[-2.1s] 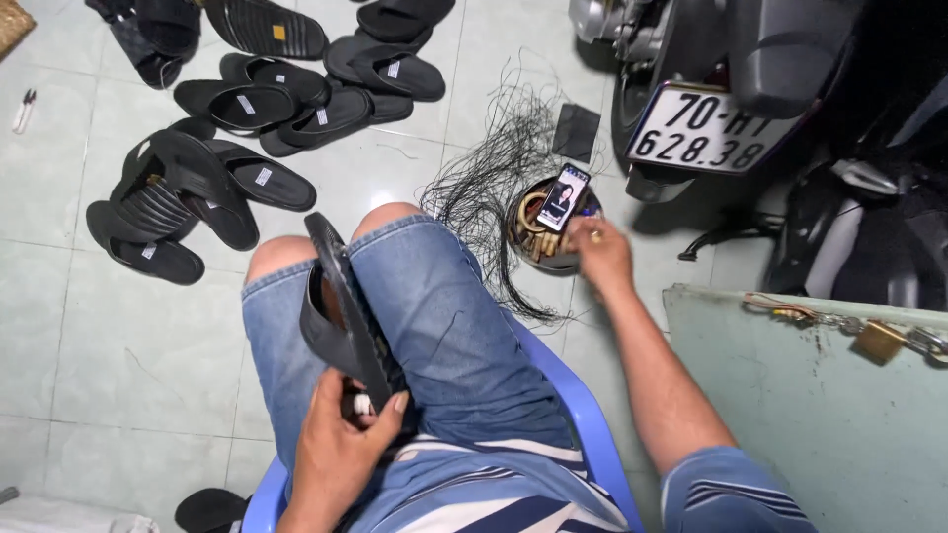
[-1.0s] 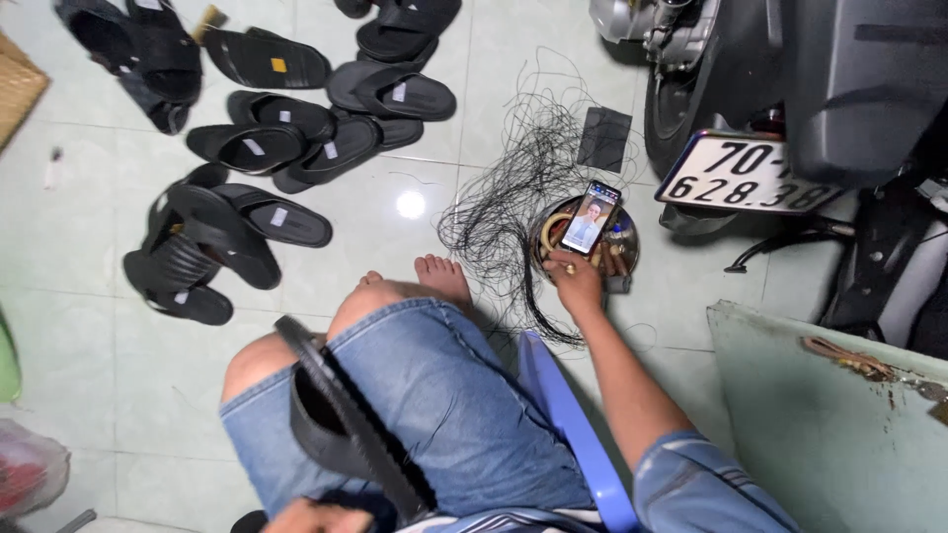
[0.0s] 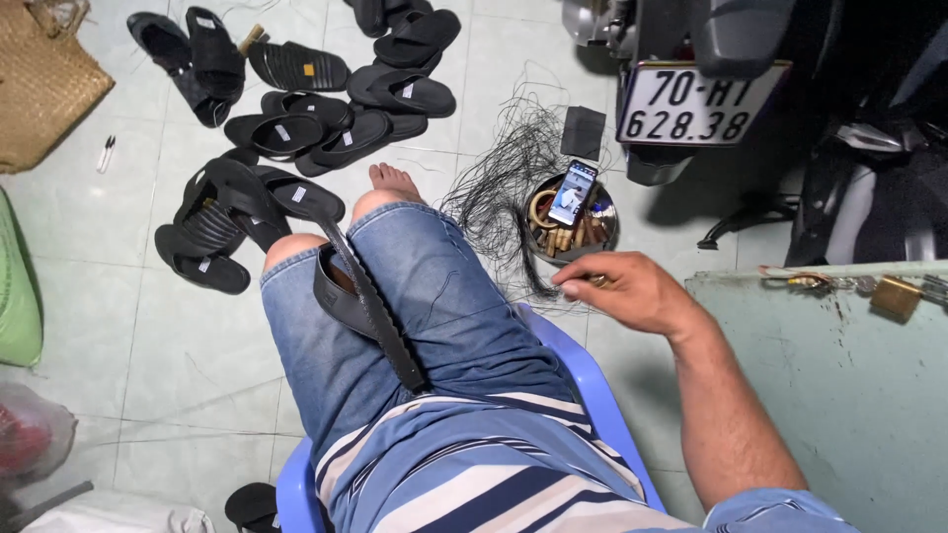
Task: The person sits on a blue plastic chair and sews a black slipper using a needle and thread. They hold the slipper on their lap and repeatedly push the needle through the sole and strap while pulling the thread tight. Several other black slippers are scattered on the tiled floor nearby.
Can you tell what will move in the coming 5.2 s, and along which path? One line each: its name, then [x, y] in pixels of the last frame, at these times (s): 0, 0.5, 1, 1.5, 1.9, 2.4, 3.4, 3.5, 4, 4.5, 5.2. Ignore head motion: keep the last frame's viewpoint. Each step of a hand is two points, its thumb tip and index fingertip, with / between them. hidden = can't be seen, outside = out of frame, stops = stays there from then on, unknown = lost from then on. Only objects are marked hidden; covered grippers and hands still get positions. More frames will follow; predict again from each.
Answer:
black flip-flop slipper: [364, 303] [364, 303] [364, 303] [364, 303] [364, 303] [359, 284] [362, 282] [362, 282] [363, 276] stops
wooden-handled sewing awl: [592, 281] [456, 353] [494, 330] [424, 385] [465, 310] [419, 315] [418, 330] [419, 330] hidden hidden [418, 324]
strand of black thread: hidden hidden [233, 431] [278, 399] [275, 418] [261, 446] stops
right hand: [563, 289]/[551, 283] [429, 363]/[417, 358] [466, 338]/[464, 333] [398, 394]/[398, 395] [448, 326]/[442, 297] [404, 338]/[389, 312] [412, 336]/[393, 332] [414, 335]/[397, 331] [438, 329]/[417, 331] [428, 325]/[408, 328] [417, 327]/[400, 323]

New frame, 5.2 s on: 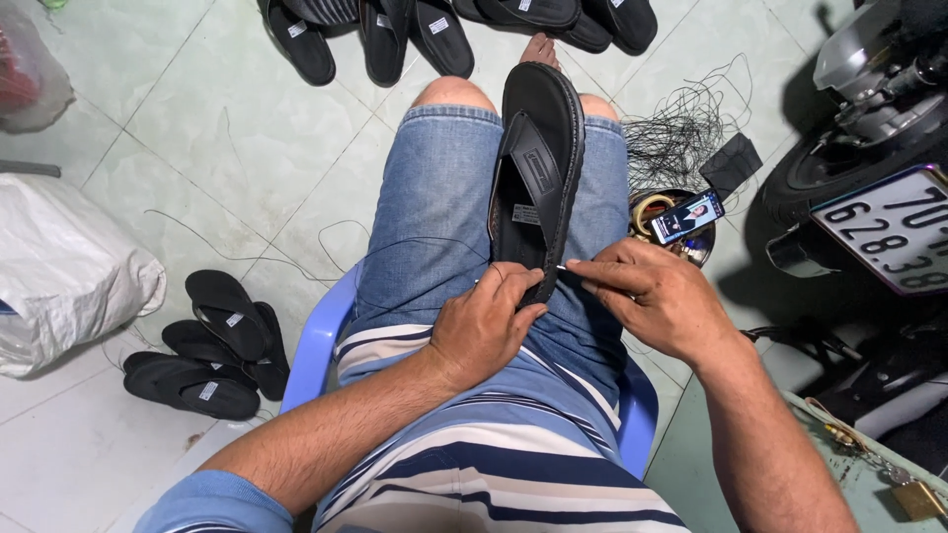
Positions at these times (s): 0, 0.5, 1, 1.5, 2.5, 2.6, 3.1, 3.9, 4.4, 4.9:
black flip-flop slipper: [538, 181] [535, 175] [528, 181] [515, 181] [527, 183] [529, 181] [526, 182] [522, 178] stops
wooden-handled sewing awl: [590, 281] [605, 261] [595, 268] [605, 247] [564, 252] [566, 252] [582, 246] [576, 234] [642, 235] [638, 238]
left hand: [544, 308]/[540, 275] [543, 296]/[540, 259] [548, 307]/[519, 252] [515, 282]/[496, 244] [527, 291]/[508, 254] [526, 290]/[507, 254] [525, 290]/[501, 253] [499, 280]/[485, 244] stops
right hand: [586, 284]/[570, 268] [579, 268]/[575, 237] [566, 268]/[559, 256] [576, 233]/[567, 219] [545, 252]/[551, 254] [547, 251]/[553, 253] [546, 245]/[553, 244] [534, 239]/[547, 239] [604, 225]/[617, 215] [612, 221]/[633, 207]

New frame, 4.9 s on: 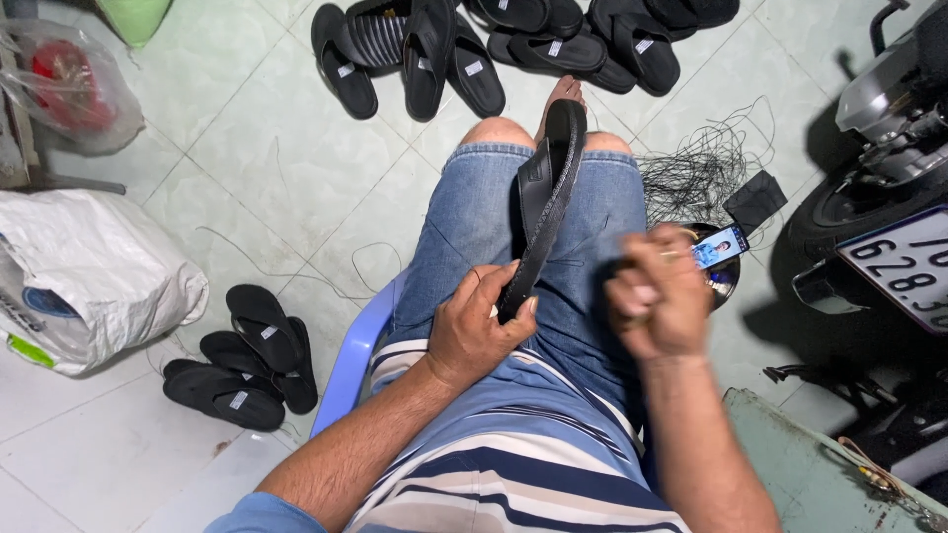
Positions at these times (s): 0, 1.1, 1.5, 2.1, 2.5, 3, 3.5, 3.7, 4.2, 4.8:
black flip-flop slipper: [548, 210] [565, 210] [574, 202] [575, 195] [573, 195] [571, 194] [571, 195] [569, 195] [569, 212] [569, 212]
wooden-handled sewing awl: [662, 264] [693, 302] [670, 294] [634, 281] [633, 281] [631, 281] [626, 279] [626, 279] [642, 305] [642, 305]
strand of black thread: [333, 286] [333, 286] [333, 286] [333, 286] [333, 286] [333, 286] [333, 286] [333, 286] [333, 286] [372, 289]
left hand: [531, 302]/[515, 271] [563, 321]/[550, 280] [597, 329]/[586, 288] [595, 313]/[592, 283] [596, 312]/[592, 284] [592, 312]/[591, 284] [589, 312]/[592, 283] [590, 311]/[592, 282] [578, 417]/[575, 408] [489, 335]/[515, 328]
right hand: [637, 248]/[657, 235] [720, 249]/[718, 235] [635, 304]/[618, 275] [633, 287]/[617, 274] [640, 294]/[612, 280] [623, 288]/[607, 275] [620, 286]/[608, 277] [613, 282]/[603, 275] [573, 373]/[535, 310] [620, 378]/[607, 376]

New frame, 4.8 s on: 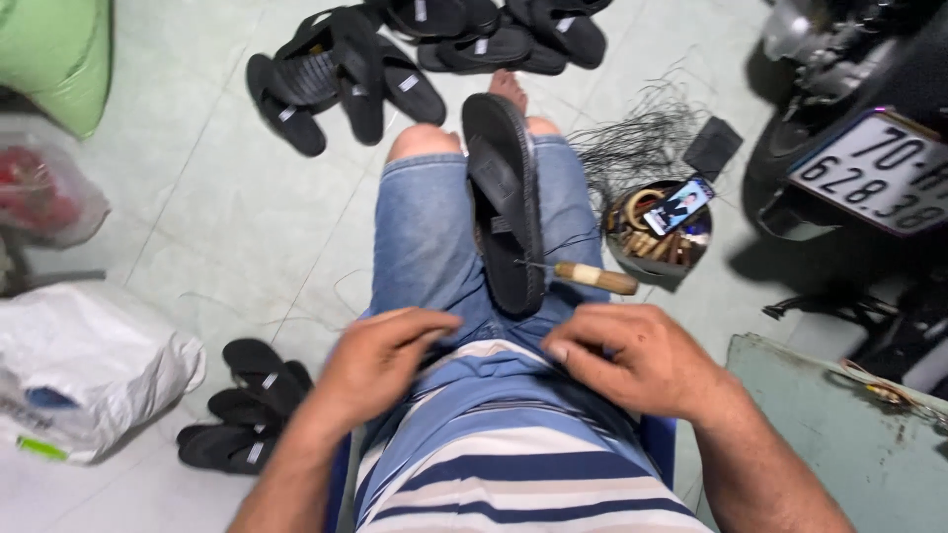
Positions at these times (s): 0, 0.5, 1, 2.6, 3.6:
wooden-handled sewing awl: [587, 275] [587, 275] [587, 275] hidden [553, 350]
strand of black thread: [329, 314] [449, 345] [471, 337] hidden [483, 281]
left hand: [434, 335]/[459, 322] [441, 320]/[457, 297] [467, 345]/[479, 346] [357, 291]/[369, 257] [481, 315]/[498, 306]
right hand: [556, 350]/[548, 350] [483, 352]/[472, 354] [505, 314]/[496, 326] unknown

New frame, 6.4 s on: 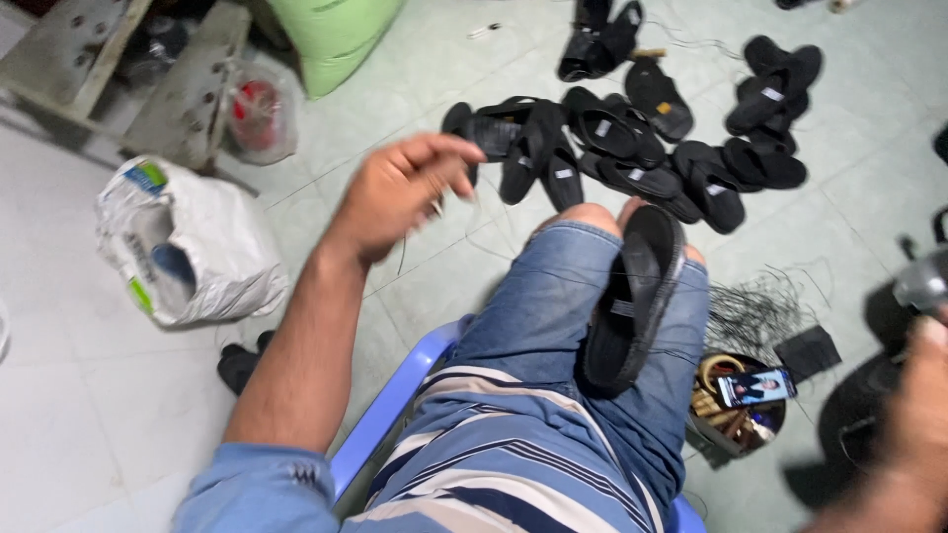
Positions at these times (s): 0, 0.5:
strand of black thread: [511, 264] [679, 277]
left hand: [459, 165]/[475, 155] [685, 256]/[701, 249]
right hand: [906, 315]/[915, 298] [677, 293]/[665, 293]

